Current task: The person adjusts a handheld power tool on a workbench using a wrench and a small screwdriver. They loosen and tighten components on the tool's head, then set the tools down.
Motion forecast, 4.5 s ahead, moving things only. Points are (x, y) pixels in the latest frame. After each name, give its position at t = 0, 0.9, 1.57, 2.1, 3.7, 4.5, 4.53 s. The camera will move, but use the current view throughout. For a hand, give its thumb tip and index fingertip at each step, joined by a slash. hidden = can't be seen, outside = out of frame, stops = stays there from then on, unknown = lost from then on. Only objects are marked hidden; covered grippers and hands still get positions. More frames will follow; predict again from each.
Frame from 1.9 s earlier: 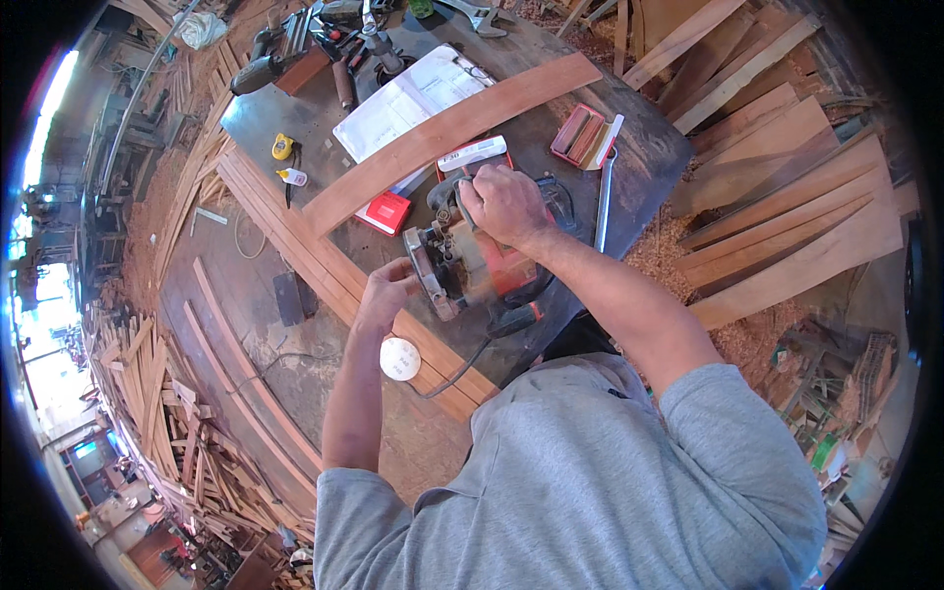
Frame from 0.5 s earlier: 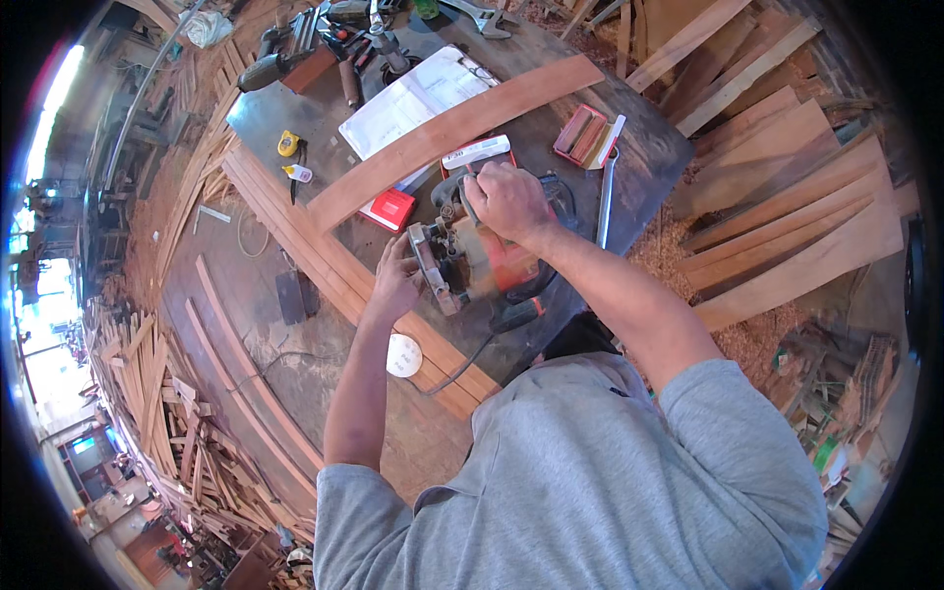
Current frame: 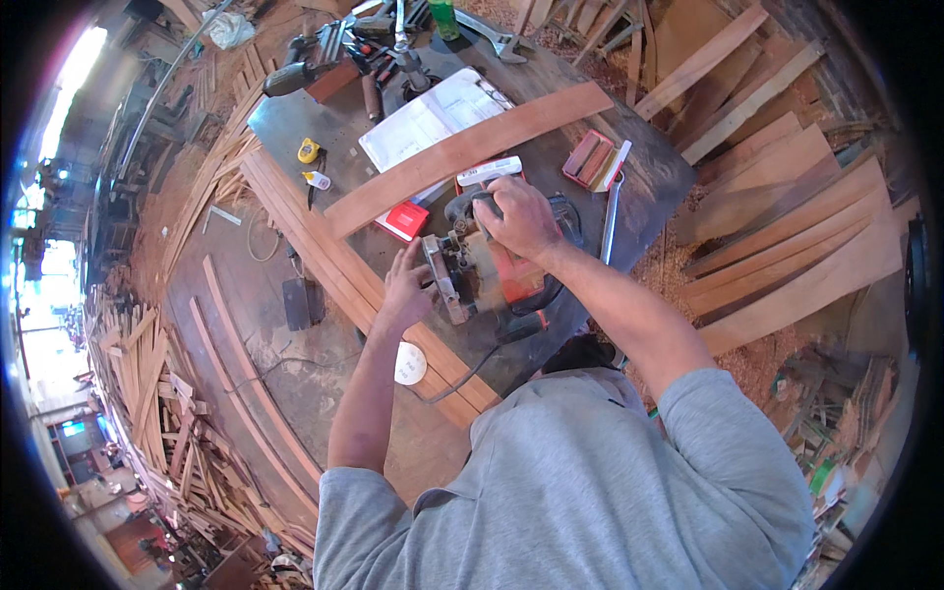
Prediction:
silver combination wrench: (611, 221) (622, 268) (373, 428) (389, 266) (442, 187) (442, 260) (437, 229)
small thin screwdriver: (467, 239) (428, 361) (558, 248) (455, 222) (466, 220) (466, 229) (466, 228)
left hand: (440, 291)/(440, 267) (456, 342)/(455, 330) (375, 395)/(405, 396) (407, 231)/(411, 264) (454, 194)/(434, 221) (458, 241)/(443, 262) (453, 228)/(439, 251)
right hand: (480, 202)/(495, 199) (613, 261)/(620, 247) (539, 244)/(548, 239) (459, 206)/(469, 193) (457, 186)/(466, 194) stops

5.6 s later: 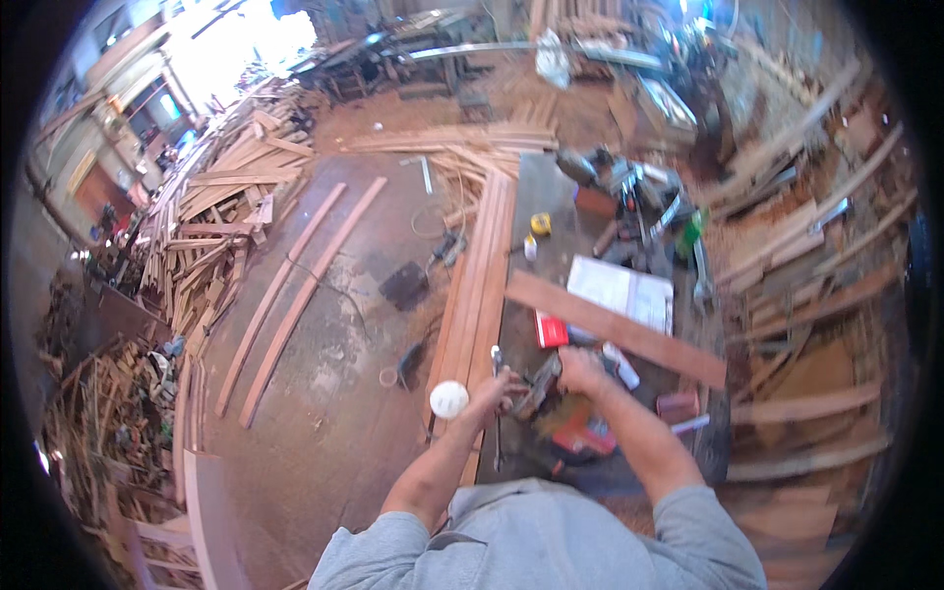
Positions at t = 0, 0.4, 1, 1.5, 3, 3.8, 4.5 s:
red and gray power router: (568, 413) (568, 418) (568, 421) (566, 425) (559, 427) (556, 432) (552, 432)
silver combination wrench: (497, 406) (508, 400) (496, 406) (502, 413) (490, 414) (496, 411) (482, 419)
left hand: (507, 366)/(519, 380) (531, 366)/(543, 384) (526, 384)/(533, 398) (526, 387)/(537, 391) (515, 392)/(526, 401) (512, 389)/(524, 396) (508, 394)/(518, 400)
right hand: (561, 384)/(564, 361) (552, 396)/(564, 378) (552, 401)/(562, 385) (553, 398)/(559, 385) (552, 400)/(553, 387) stops

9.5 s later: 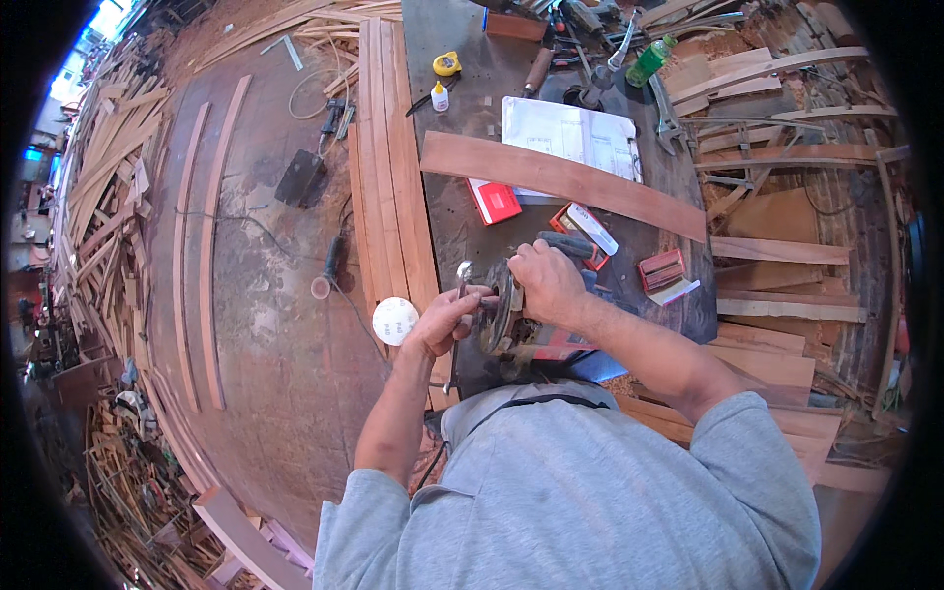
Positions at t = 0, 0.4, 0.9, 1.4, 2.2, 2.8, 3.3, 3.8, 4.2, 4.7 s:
red and gray power router: (538, 322) (539, 321) (544, 316) (552, 307) (543, 284) (539, 282) (545, 285) (541, 287) stops
silver combination wrench: (456, 324) (454, 328) (405, 323) (377, 347) (535, 224) (475, 345) (571, 179) (481, 355) (571, 161) (478, 352)
left hand: (475, 292)/(487, 293) (475, 291)/(487, 290) (416, 286)/(427, 291) (343, 294)/(389, 305) (571, 227)/(526, 243) (482, 350)/(485, 338) (584, 193)/(547, 200) (497, 337)/(492, 337) (582, 180)/(546, 183) (490, 327)/(489, 334)
right hand: (523, 288)/(521, 273) (521, 288)/(519, 271) (522, 280)/(520, 264) (534, 259)/(545, 234) (539, 212)/(554, 198) (539, 211)/(555, 199) (540, 209)/(555, 198) (540, 210)/(556, 201) (540, 210)/(556, 201) (534, 216)/(551, 203)

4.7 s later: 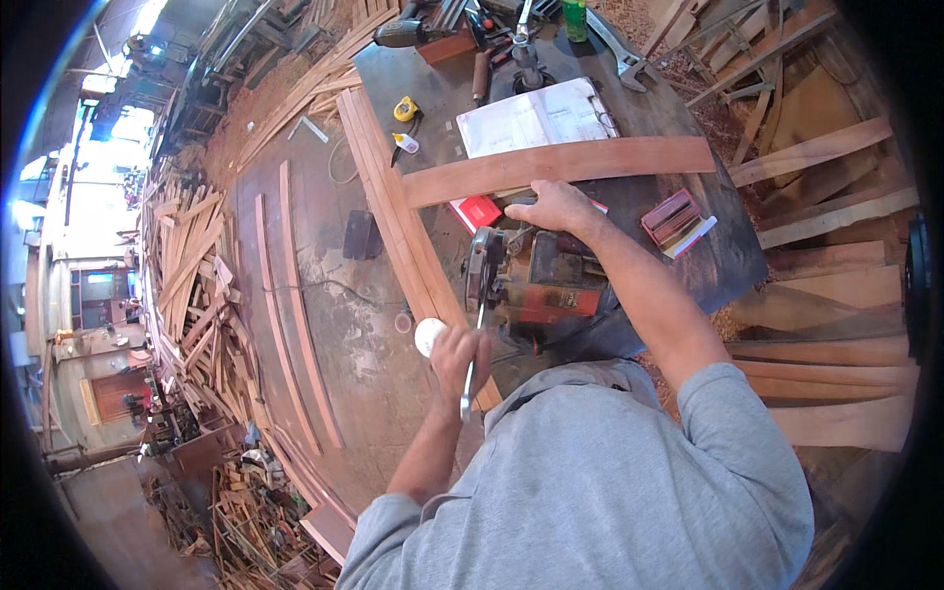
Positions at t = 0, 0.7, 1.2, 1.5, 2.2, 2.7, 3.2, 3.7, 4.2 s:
silver combination wrench: (475, 351) (496, 165) (495, 168) (475, 340) (477, 353) (463, 366) (479, 302) (473, 340) (483, 352)
small thin screwdriver: (519, 236) (518, 233) (528, 240) (547, 253) (544, 262) (539, 258) (528, 259) (542, 271) (550, 270)
left hand: (483, 327)/(480, 334) (511, 173)/(492, 193) (521, 159)/(513, 171) (494, 352)/(494, 346) (481, 372)/(473, 376) (444, 416)/(440, 401) (462, 343)/(455, 336) (470, 375)/(463, 378) (493, 377)/(486, 382)
right hand: (512, 214)/(536, 193) (510, 211)/(536, 191) (514, 214)/(528, 196) (520, 212)/(535, 194) (522, 217)/(538, 202) (518, 215)/(535, 196) (512, 216)/(530, 201) (520, 218)/(537, 210) (526, 218)/(545, 212)

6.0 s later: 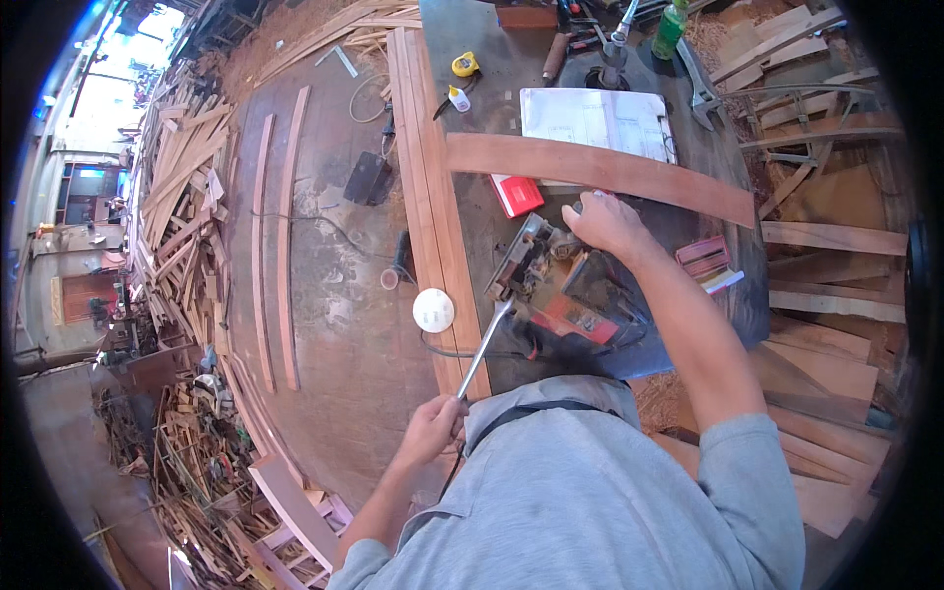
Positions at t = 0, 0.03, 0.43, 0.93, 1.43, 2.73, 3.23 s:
red and gray power router: (568, 288) (569, 288) (564, 285) (568, 281) (585, 288) (576, 307) (576, 307)
silver combination wrench: (478, 358) (476, 365) (493, 311) (509, 297) (492, 333) (451, 400) (437, 406)
small thin screwdriver: (577, 268) (576, 267) (569, 257) (574, 260) (609, 265) (516, 244) (711, 239)
left hand: (466, 393)/(469, 403) (461, 401)/(465, 411) (469, 361)/(467, 352) (552, 355)/(537, 355) (522, 408)/(493, 403) (389, 359)/(402, 397) (321, 377)/(352, 413)
right hand: (567, 210)/(587, 206) (567, 209)/(587, 205) (562, 203)/(580, 195) (569, 205)/(586, 203) (592, 208)/(608, 204) (530, 249)/(534, 243) (722, 238)/(722, 241)

